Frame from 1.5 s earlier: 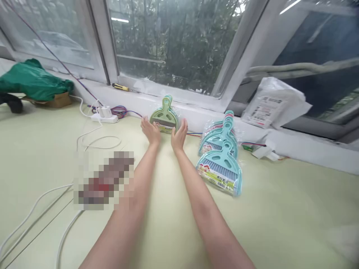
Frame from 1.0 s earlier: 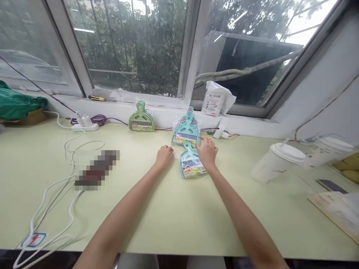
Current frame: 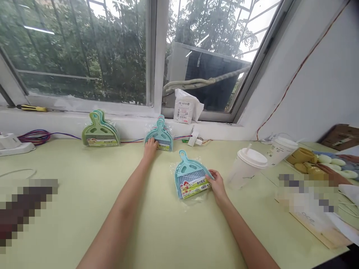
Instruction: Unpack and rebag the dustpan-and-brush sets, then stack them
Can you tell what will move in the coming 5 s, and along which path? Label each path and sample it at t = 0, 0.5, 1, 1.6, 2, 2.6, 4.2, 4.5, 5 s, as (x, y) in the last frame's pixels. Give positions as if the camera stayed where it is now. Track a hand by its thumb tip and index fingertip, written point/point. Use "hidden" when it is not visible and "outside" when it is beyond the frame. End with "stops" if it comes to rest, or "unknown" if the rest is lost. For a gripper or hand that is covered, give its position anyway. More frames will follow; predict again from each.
teal dustpan: (191, 178) (191, 177) (190, 175) (146, 170) (151, 169) (171, 167) (150, 179) (148, 178) (149, 181)
teal brush with blue bristles: (190, 176) (190, 176) (190, 173) (145, 168) (150, 168) (170, 166) (182, 170) (188, 186) (181, 184)
colorful paper label: (194, 187) (194, 186) (194, 184) (151, 179) (155, 179) (178, 173) (217, 186) stops
clear plastic bag: (191, 182) (192, 181) (192, 179) (147, 176) (150, 175) (100, 155) (81, 162) stops
left hand: (157, 147)/(158, 146) (157, 146)/(165, 140) (161, 145)/(162, 138) (135, 181)/(134, 173) (136, 190)/(134, 173) (89, 176)/(93, 172) (128, 172)/(134, 176) (120, 169)/(125, 172) (124, 172)/(125, 176)
right hand: (206, 174)/(209, 172) (206, 175)/(209, 172) (207, 174)/(211, 172) (163, 181)/(164, 177) (155, 188)/(158, 186) (175, 181)/(180, 178) (177, 170)/(177, 174) (183, 178)/(185, 182) (167, 176)/(173, 177)

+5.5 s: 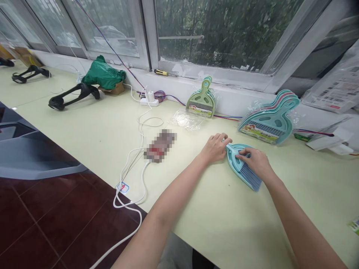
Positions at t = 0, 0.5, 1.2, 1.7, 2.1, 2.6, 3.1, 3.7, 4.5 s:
teal dustpan: (241, 161) (244, 160) (240, 163) (240, 153) (239, 154) (238, 154) (258, 160) (263, 164) (270, 167)
teal brush with blue bristles: (245, 166) (245, 161) (240, 163) (240, 156) (238, 156) (238, 156) (258, 160) (263, 164) (270, 164)
colorful paper label: (355, 226) (355, 226) (355, 226) outside (281, 178) (276, 180) (259, 168) (262, 173) (268, 173)
clear plastic bag: (188, 121) (188, 121) (188, 121) (188, 121) (188, 121) (188, 121) (188, 121) (188, 121) (197, 124)
left hand: (224, 149)/(230, 146) (229, 153)/(232, 154) (231, 146)/(233, 138) (233, 152)/(230, 147) (233, 154)/(228, 146) (235, 155)/(226, 144) (253, 163)/(242, 152) (253, 173)/(247, 155) (202, 135)/(206, 131)
right hand: (236, 154)/(238, 156) (234, 154)/(232, 154) (242, 153)/(245, 154) (318, 193)/(345, 195) (296, 188)/(289, 181) (279, 185)/(274, 177) (251, 178)/(249, 165) (273, 176)/(283, 168) (277, 179)/(284, 175)

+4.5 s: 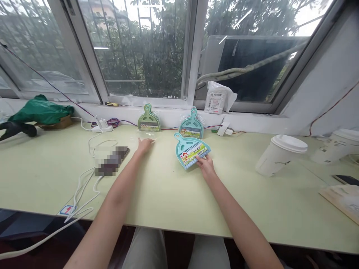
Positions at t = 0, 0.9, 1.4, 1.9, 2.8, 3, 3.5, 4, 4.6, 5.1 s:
teal dustpan: (191, 150) (195, 150) (187, 156) (185, 161) (185, 151) (188, 146) (187, 146) (187, 149) (187, 148) (179, 151)
teal brush with blue bristles: (191, 149) (194, 148) (186, 154) (184, 161) (185, 149) (187, 144) (187, 145) (186, 147) (187, 146) (177, 147)
colorful paper label: (194, 155) (199, 155) (192, 160) (190, 165) (187, 157) (192, 153) (189, 155) (190, 156) (192, 155) (190, 151)
clear plastic bag: (146, 137) (161, 150) (158, 152) (159, 148) (161, 139) (174, 140) (180, 137) (176, 140) (177, 141) (173, 144)
left hand: (152, 145)/(155, 141) (165, 156)/(170, 152) (163, 161)/(161, 157) unknown
right hand: (195, 156)/(200, 153) (200, 156)/(204, 153) (196, 159)/(197, 155) (194, 163)/(194, 159) (191, 158)/(193, 154) (193, 156)/(195, 152) (192, 156)/(196, 152) (190, 157)/(193, 152) (190, 157)/(193, 152) (185, 158)/(188, 152)

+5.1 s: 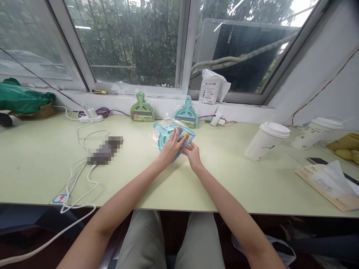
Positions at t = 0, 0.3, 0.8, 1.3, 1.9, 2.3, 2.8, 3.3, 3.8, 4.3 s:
teal dustpan: (173, 138) (176, 136) (184, 134) (184, 131) (178, 138) (178, 141) (182, 140) (171, 130) (140, 116) (139, 112)
teal brush with blue bristles: (172, 135) (174, 133) (183, 132) (184, 130) (177, 136) (178, 140) (181, 140) (171, 130) (141, 117) (139, 113)
colorful paper label: (185, 137) (186, 137) (187, 140) (187, 138) (178, 143) (179, 145) (182, 146) (170, 137) (141, 123) (140, 118)
clear plastic bag: (167, 132) (170, 130) (182, 134) (184, 134) (178, 139) (178, 143) (182, 143) (171, 131) (141, 117) (139, 113)
left hand: (180, 145)/(189, 135) (181, 146)/(193, 136) (173, 135)/(157, 124) (180, 142)/(179, 138) (170, 145)/(174, 143) (171, 147)/(174, 145) (174, 148)/(178, 146) (158, 137)/(159, 135) (131, 124)/(129, 122) (132, 118)/(126, 115)
right hand: (179, 145)/(182, 140) (183, 144)/(185, 138) (187, 142)/(191, 138) (189, 141)/(192, 136) (190, 145)/(189, 145) (191, 144)/(191, 146) (191, 144)/(197, 136) (178, 138)/(182, 133) (149, 122)/(151, 115) (145, 117)/(152, 108)

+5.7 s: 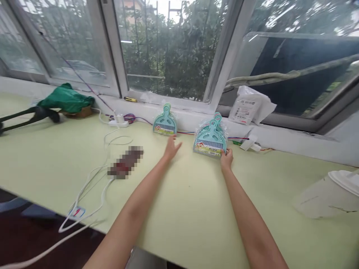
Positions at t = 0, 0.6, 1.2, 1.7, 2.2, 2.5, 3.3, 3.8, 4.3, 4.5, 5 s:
teal dustpan: (210, 141) (201, 160) (207, 161) (227, 157) (207, 163) (196, 157) (207, 181) (193, 176) (212, 178) (224, 183) (223, 186)
teal brush with blue bristles: (210, 143) (201, 159) (207, 161) (227, 157) (207, 163) (197, 160) (213, 170) (236, 190) (222, 189) (225, 186) (224, 189)
colorful paper label: (209, 149) (202, 169) (211, 170) (231, 166) (211, 171) (222, 167) (253, 171) stops
clear plastic bag: (210, 143) (202, 166) (206, 165) (163, 139) (159, 150) stops
left hand: (181, 142)/(177, 135) (194, 165)/(193, 157) (191, 156)/(191, 155) (157, 148)/(157, 148) (199, 164)/(198, 161) (189, 154)/(187, 155) (203, 164)/(206, 164) (183, 159)/(181, 163) (204, 174)/(198, 177) (216, 187)/(214, 184) (207, 181)/(210, 183)
right hand: (221, 149)/(223, 150) (205, 178)/(202, 184) (216, 171)/(221, 170) (233, 169)/(239, 170) (216, 172)/(219, 169) (227, 173)/(228, 174) (225, 168)/(218, 168) (232, 177)/(235, 179) (221, 176)/(222, 176) (217, 178)/(215, 176) (212, 180)/(212, 178)

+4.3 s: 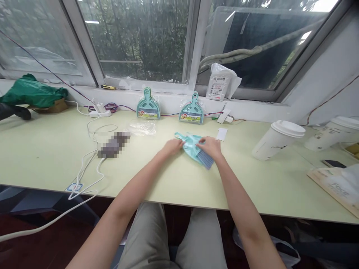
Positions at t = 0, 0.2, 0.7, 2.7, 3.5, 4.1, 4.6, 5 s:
teal dustpan: (192, 146) (201, 148) (201, 150) (182, 135) (187, 134) (193, 132) (193, 133) (190, 136)
teal brush with blue bristles: (200, 153) (202, 149) (201, 152) (182, 135) (187, 134) (193, 131) (193, 132) (190, 135)
colorful paper label: (222, 134) (222, 134) (222, 134) (185, 139) (189, 140) (198, 135) (198, 135) (197, 138)
clear plastic bag: (142, 129) (142, 129) (142, 129) (142, 129) (142, 129) (142, 129) (165, 137) (162, 134)
left hand: (184, 143)/(180, 147) (193, 150)/(192, 149) (187, 148)/(190, 149) (179, 133)/(177, 131) (184, 139)/(179, 131) (160, 136)/(154, 125) (146, 133)/(153, 129) (175, 142)/(175, 139)
right hand: (198, 143)/(200, 143) (195, 145)/(194, 144) (192, 147)/(192, 146) (193, 141)/(193, 136) (199, 135)/(210, 128) (198, 138)/(201, 134) stops

